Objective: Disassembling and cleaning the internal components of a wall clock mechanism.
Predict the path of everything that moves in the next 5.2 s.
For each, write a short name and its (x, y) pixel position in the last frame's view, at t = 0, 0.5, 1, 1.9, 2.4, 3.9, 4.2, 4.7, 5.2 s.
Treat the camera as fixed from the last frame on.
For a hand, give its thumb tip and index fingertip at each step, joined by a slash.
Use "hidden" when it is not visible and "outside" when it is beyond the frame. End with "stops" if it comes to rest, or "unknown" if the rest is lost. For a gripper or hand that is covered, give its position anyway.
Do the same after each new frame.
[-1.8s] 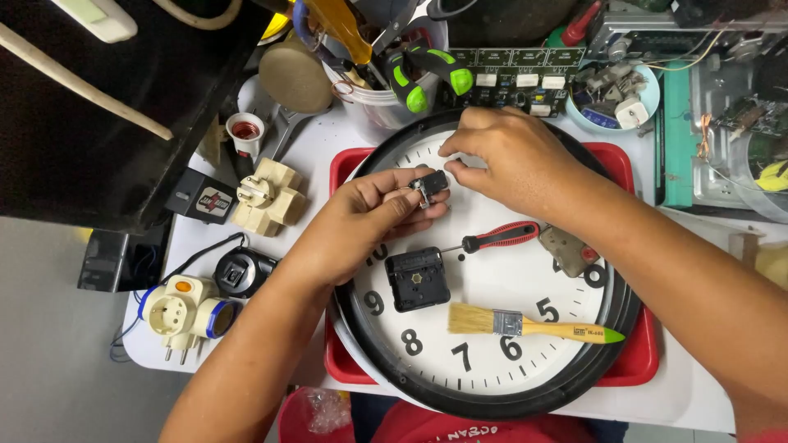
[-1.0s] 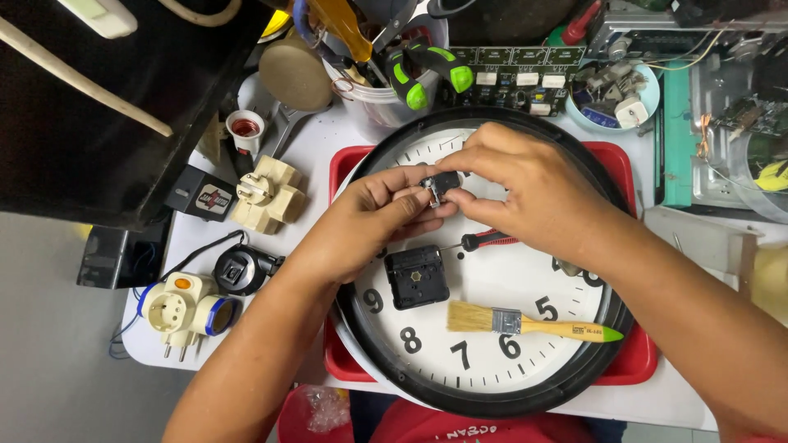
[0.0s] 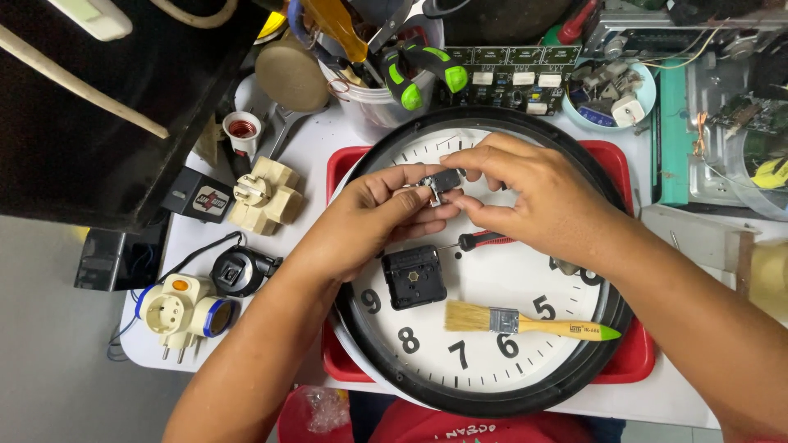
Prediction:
small black clock motor module with green circuit board and copper coil: (442, 182) (443, 183) (447, 185) (441, 186) (444, 203) (472, 207) (476, 210) (477, 207) (471, 202)
red and black handled screwdriver: (489, 239) (489, 239) (489, 239) (498, 234) (500, 248) (496, 256) stops
left hand: (425, 190)/(449, 173) (426, 190)/(450, 175) (430, 191)/(454, 178) (432, 201)/(448, 177) (436, 216)/(450, 193) (457, 222)/(468, 207) (461, 219)/(469, 207) (463, 222)/(474, 204) (440, 198)/(455, 183)
right hand: (455, 201)/(442, 167) (461, 198)/(444, 163) (470, 195)/(450, 170) (486, 236)/(490, 226) (493, 250)/(491, 245) (499, 206)/(488, 194) (499, 207)/(488, 191) (482, 229)/(476, 193) (483, 224)/(476, 196)

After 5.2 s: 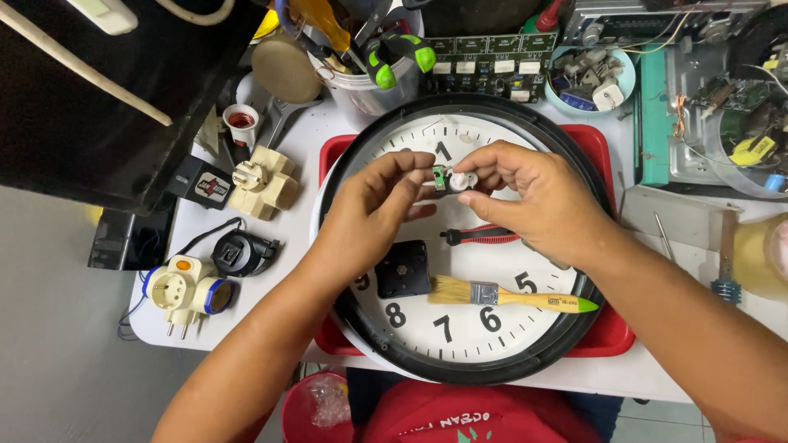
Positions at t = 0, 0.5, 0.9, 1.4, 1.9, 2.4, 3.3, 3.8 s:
small black clock motor module with green circuit board and copper coil: (449, 180) (449, 178) (446, 177) (442, 179) (444, 180) (444, 179) (439, 178) (435, 191)
white plastic gear: (462, 181) (458, 179) (458, 177) (454, 178) (455, 177) (457, 177) (493, 175) (478, 199)
left hand: (419, 175)/(435, 163) (431, 180)/(451, 172) (430, 179)/(448, 169) (432, 179)/(445, 177) (434, 179)/(446, 179) (433, 179)/(447, 179) (425, 178)/(434, 176) (420, 192)/(429, 192)
right hand: (462, 201)/(455, 174) (463, 195)/(454, 171) (461, 196)/(454, 160) (461, 179)/(452, 168) (463, 180)/(454, 169) (464, 178)/(457, 169) (495, 177)/(491, 167) (481, 206)/(475, 195)

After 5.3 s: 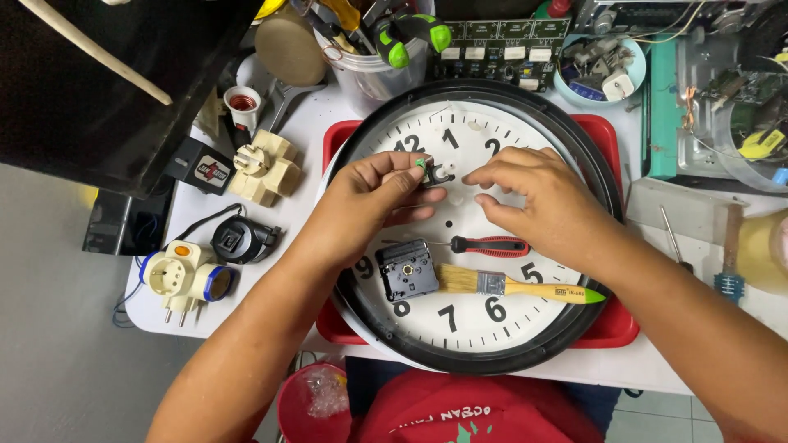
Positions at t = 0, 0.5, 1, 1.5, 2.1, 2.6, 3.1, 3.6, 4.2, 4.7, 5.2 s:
small translucent white gear: (442, 172) (450, 171) (455, 175) (454, 177) (447, 174) (449, 175) (451, 176) (453, 180) (452, 181) (461, 174) (469, 200)
left hand: (421, 168)/(432, 166) (427, 171)/(436, 170) (432, 175)/(440, 177) (432, 177)/(441, 176) (424, 174)/(436, 171) (427, 175)/(438, 170) (427, 176)/(439, 172) (432, 178)/(441, 178) (434, 179)/(440, 180) (434, 179)/(441, 179) (418, 170)/(426, 161)
right hand: (478, 198)/(465, 186) (498, 173)/(487, 158) (477, 185)/(458, 166) (472, 183)/(462, 167) (494, 200)/(487, 185) (495, 211)/(486, 197) (494, 213)/(480, 190) (465, 186)/(452, 171) (464, 182)/(451, 176) (470, 172)/(462, 166) (480, 202)/(478, 202)

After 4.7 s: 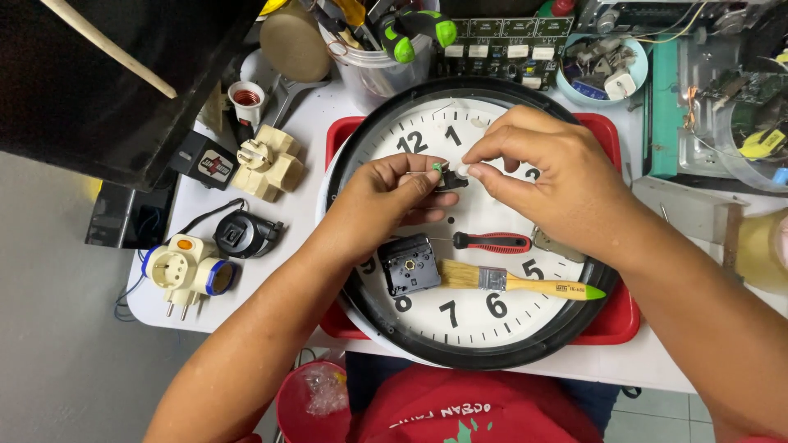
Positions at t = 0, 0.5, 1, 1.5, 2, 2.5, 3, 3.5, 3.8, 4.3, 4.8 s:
small black clock motor module with green circuit board and copper coil: (448, 177) (437, 166) (432, 168) (443, 138) (476, 164) (479, 177) (485, 182) (490, 185) (490, 185) (499, 191) (500, 195)
small translucent white gear: (464, 170) (471, 196) (472, 200) (472, 200) hidden hidden hidden hidden hidden hidden hidden
left hand: (437, 175)/(443, 176) (420, 166)/(429, 158) (414, 166)/(422, 158) (422, 143)/(434, 127) (458, 179)/(471, 150) (459, 186)/(469, 158) (462, 189)/(470, 166) (475, 195)/(467, 181) (472, 201)/(469, 180) (473, 214)/(474, 180) (479, 220)/(481, 189)
right hand: (473, 168)/(465, 162) (482, 198)/(480, 198) (475, 211)/(461, 200) (527, 180)/(517, 170) (504, 183)/(498, 146) (500, 181)/(486, 169) (504, 185)/(490, 173) (509, 185)/(495, 179) (508, 193)/(498, 176) (510, 200)/(511, 168) (509, 198)/(507, 178)

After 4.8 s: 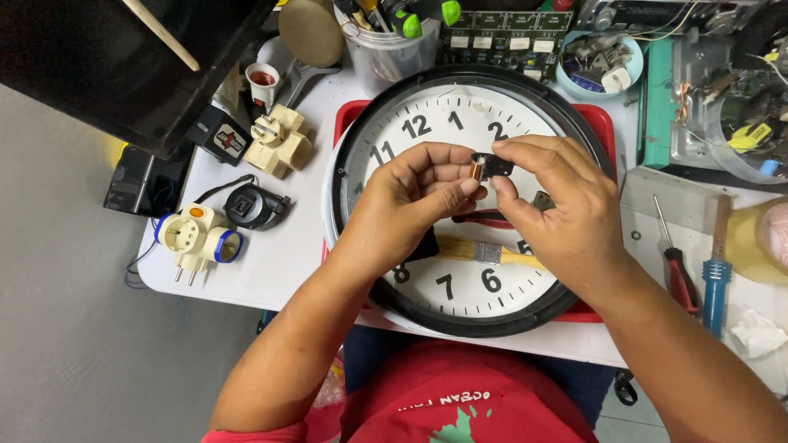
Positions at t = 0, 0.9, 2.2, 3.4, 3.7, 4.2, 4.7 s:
small black clock motor module with green circuit board and copper coil: (491, 166) (495, 165) (501, 167) (483, 175) (491, 187) (496, 189) (503, 190)
left hand: (471, 188)/(474, 162) (475, 181)/(480, 169) (472, 186)/(467, 183) (470, 179)/(475, 177) (486, 193)/(484, 187) (487, 200)/(495, 177) (506, 223)/(497, 180)
right hand: (500, 171)/(498, 149) (500, 174)/(502, 150) (514, 168)/(498, 190) (536, 169)/(527, 156) (507, 184)/(500, 165) (510, 185)/(504, 173) (515, 186)/(512, 173)

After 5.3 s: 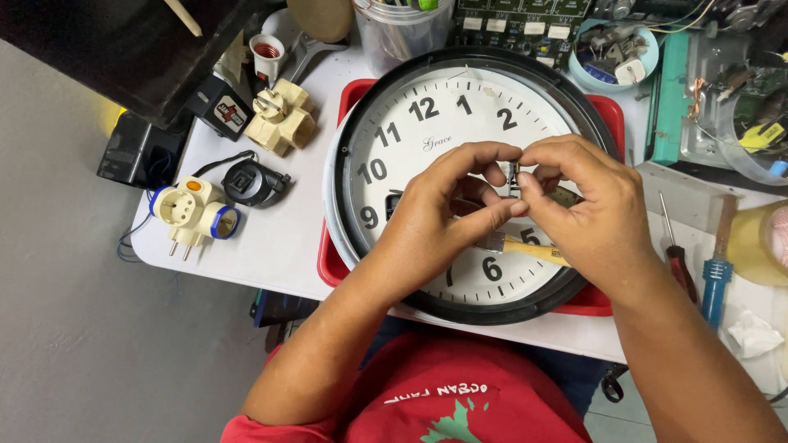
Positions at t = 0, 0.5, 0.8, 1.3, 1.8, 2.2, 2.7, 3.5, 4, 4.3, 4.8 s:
small black clock motor module with green circuit board and copper coil: (513, 178) (514, 177) (515, 175) (511, 164) (511, 165) (511, 168) (513, 162) (515, 160) (514, 166) (507, 163) (507, 157)
left hand: (522, 210)/(520, 158) (512, 205)/(519, 156) (516, 204)/(519, 155) (497, 184)/(498, 164) (484, 167)/(487, 169) (482, 166)/(487, 171) (501, 173)/(495, 149) (498, 173)/(503, 166) (501, 172)/(505, 153) (502, 176)/(505, 154) (500, 171)/(497, 170)

